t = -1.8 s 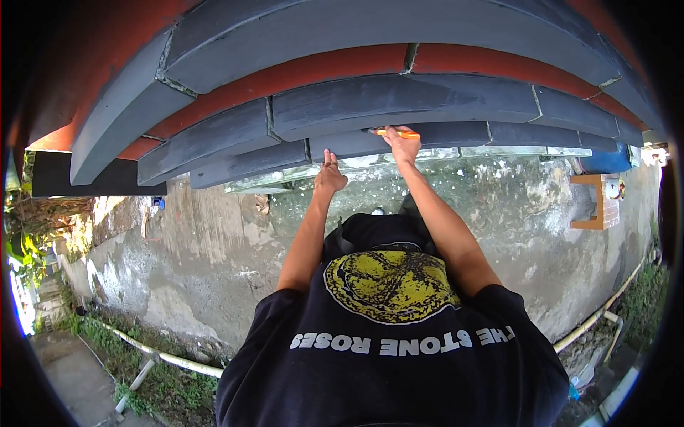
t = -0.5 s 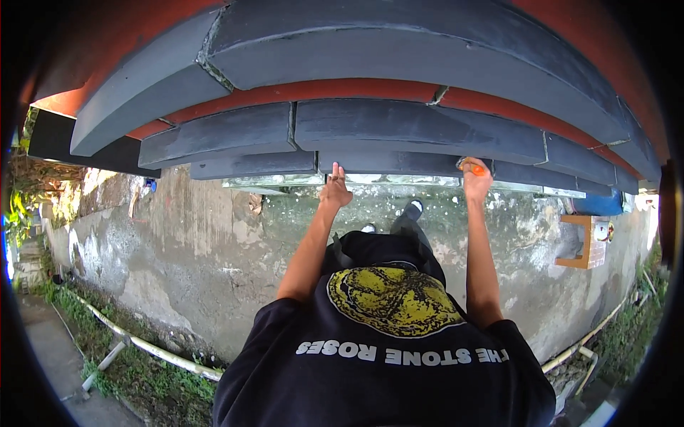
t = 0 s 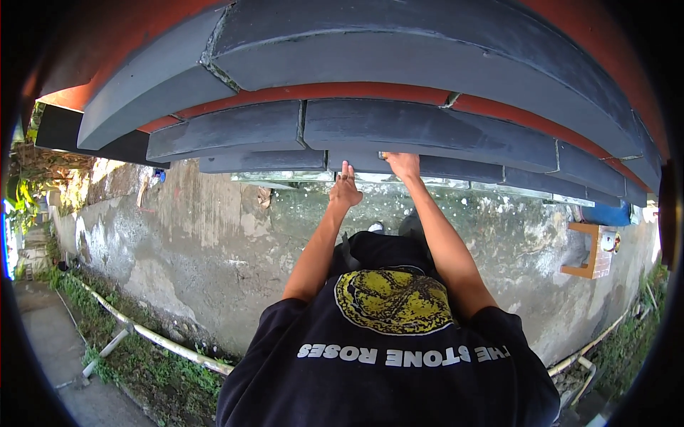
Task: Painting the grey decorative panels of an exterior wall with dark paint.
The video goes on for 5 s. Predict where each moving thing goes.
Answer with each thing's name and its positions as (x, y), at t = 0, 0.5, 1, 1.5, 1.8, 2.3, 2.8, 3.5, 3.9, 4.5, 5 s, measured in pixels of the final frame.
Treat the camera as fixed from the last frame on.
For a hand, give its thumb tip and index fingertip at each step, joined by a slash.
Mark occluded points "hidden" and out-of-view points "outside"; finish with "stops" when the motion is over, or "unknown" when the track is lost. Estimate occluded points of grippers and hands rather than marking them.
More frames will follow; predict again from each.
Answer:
orange-handled paintbrush: (388, 156) (461, 163) (427, 161) (433, 162) (440, 171) (453, 176) (431, 158) (433, 168) (496, 179) (444, 170) (378, 164)
right hand: (394, 151)/(396, 149) (457, 156)/(461, 159) (420, 156)/(425, 154) (427, 154)/(431, 150) (435, 166)/(434, 164) (451, 173)/(450, 169) (426, 155)/(429, 155) (430, 164)/(428, 161) (487, 175)/(488, 172) (439, 168)/(437, 163) (375, 166)/(375, 160)

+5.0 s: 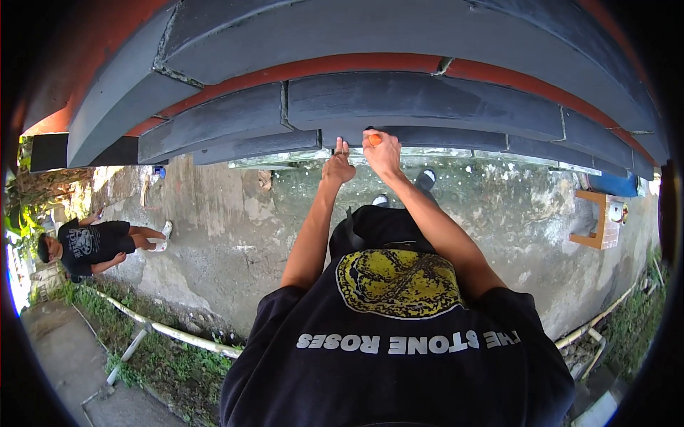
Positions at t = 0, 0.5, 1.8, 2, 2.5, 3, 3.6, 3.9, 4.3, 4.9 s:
orange-handled paintbrush: (373, 138) (441, 140) (401, 153) (399, 139) (473, 136) (372, 124) (370, 135) (413, 134) (381, 133) (369, 141)
right hand: (370, 140)/(370, 134) (437, 138)/(437, 135) (398, 149)/(396, 147) (390, 137)/(388, 135) (465, 131)/(467, 125) (367, 124)/(370, 117) (370, 135)/(365, 130) (409, 136)/(404, 130) (385, 134)/(379, 128) (370, 146)/(367, 141)

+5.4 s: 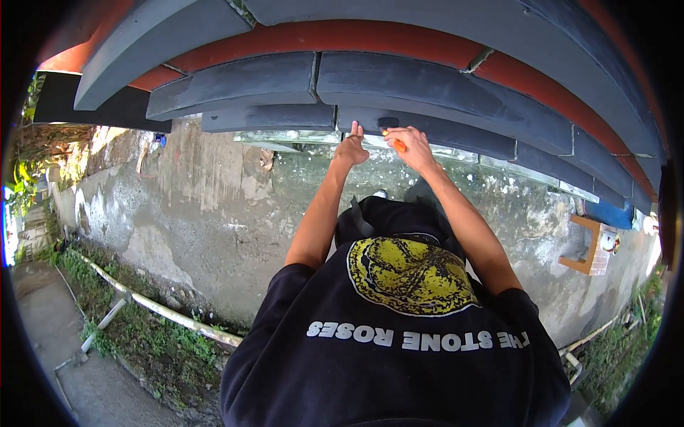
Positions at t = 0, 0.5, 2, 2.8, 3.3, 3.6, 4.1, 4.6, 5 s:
orange-handled paintbrush: (393, 139) (456, 149) (524, 161) (518, 146) (509, 142) (507, 143) (402, 124) (376, 122) (425, 130)
left hand: (363, 154)/(358, 127) (358, 154)/(357, 128) (356, 155)/(350, 128) (354, 150)/(345, 126) (354, 150)/(344, 126) (355, 150)/(344, 126) (356, 152)/(351, 127) (345, 146)/(344, 125) (330, 148)/(334, 122)
right hand: (389, 141)/(387, 136) (450, 146)/(451, 144) (520, 155)/(520, 152) (513, 141)/(514, 139) (503, 135)/(503, 133) (504, 141)/(507, 136) (401, 124)/(399, 118) (376, 121)/(375, 113) (420, 127)/(420, 124)

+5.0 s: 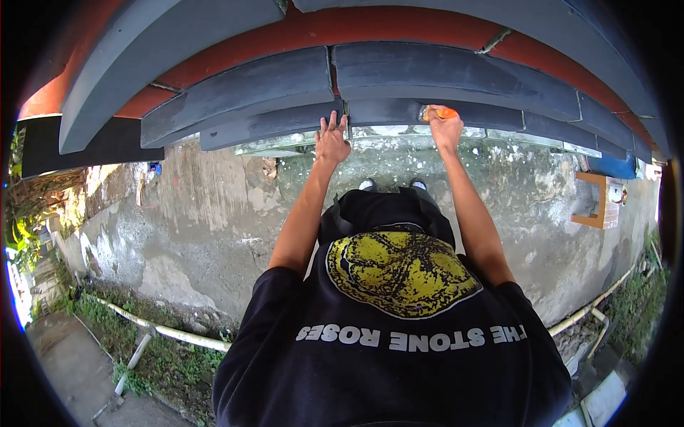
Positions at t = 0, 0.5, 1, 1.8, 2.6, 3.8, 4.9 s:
orange-handled paintbrush: (439, 113) (364, 122) (428, 122) (439, 123) (428, 115) (328, 105) (385, 108)
left hand: (344, 144)/(344, 117) (337, 143)/(335, 117) (307, 125)/(305, 109) (320, 152)/(323, 143) (349, 159)/(345, 151) (341, 101)/(337, 109) (385, 106)/(382, 105)
right hand: (434, 111)/(433, 108) (363, 124)/(363, 115) (423, 122)/(424, 114) (432, 122)/(433, 117) (422, 112)/(423, 108) (454, 173)/(453, 163) (467, 187)/(466, 181)

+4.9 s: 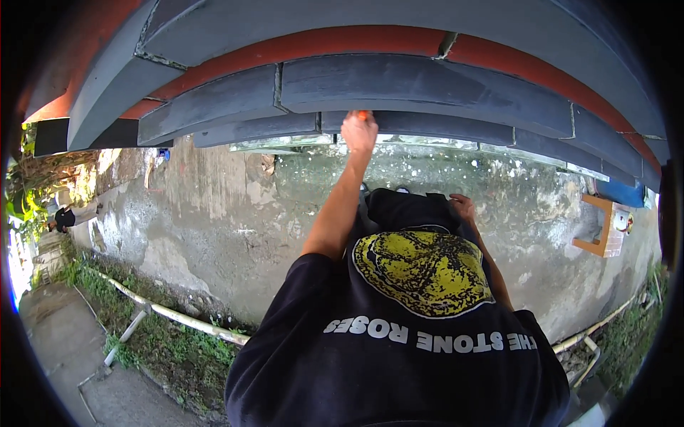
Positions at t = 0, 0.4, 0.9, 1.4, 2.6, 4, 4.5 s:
orange-handled paintbrush: (361, 115) (326, 116) (338, 122) (342, 123) (301, 114) (340, 114) (421, 118)
left hand: (362, 113)/(359, 113) (338, 113)/(335, 111) (339, 124)/(336, 116) (339, 120)/(334, 113) (318, 109)/(313, 113) (347, 113)/(343, 106) (419, 118)/(415, 114)
right hand: (451, 202)/(451, 196) (456, 206)/(454, 201) (456, 207)/(455, 201) (452, 202)/(449, 198) (456, 201)/(450, 197) (459, 206)/(448, 201) (459, 222)/(453, 218)

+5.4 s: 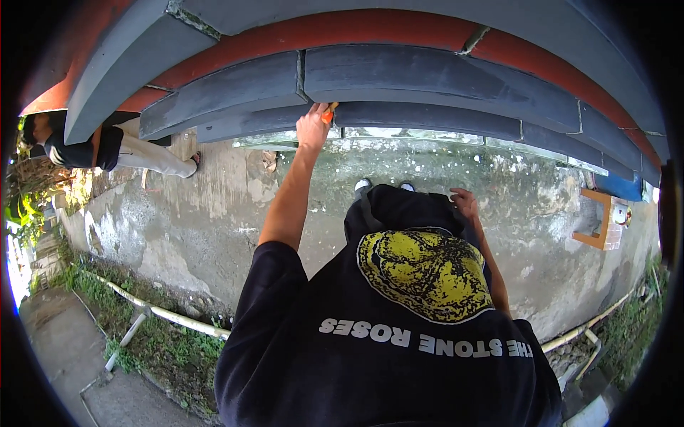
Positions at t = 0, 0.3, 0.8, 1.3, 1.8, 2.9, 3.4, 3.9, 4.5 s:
orange-handled paintbrush: (329, 113) (391, 150) (400, 116) (374, 116) (389, 108) (434, 122) (451, 115) (406, 101) (388, 102)
left hand: (332, 114)/(331, 106) (383, 152)/(388, 146) (337, 160)/(331, 152) (321, 172)/(318, 165) (326, 175)/(325, 168) (323, 175)/(321, 168) (330, 181)/(329, 175) (344, 184)/(342, 179) (329, 240)/(329, 240)
right hand: (451, 196)/(450, 189) (402, 160)/(399, 138) (396, 119)/(400, 109) (375, 115)/(380, 108) (373, 107)/(381, 108) (421, 119)/(423, 121) (435, 109)/(439, 109) (395, 97)/(400, 99) (379, 100)/(384, 99)

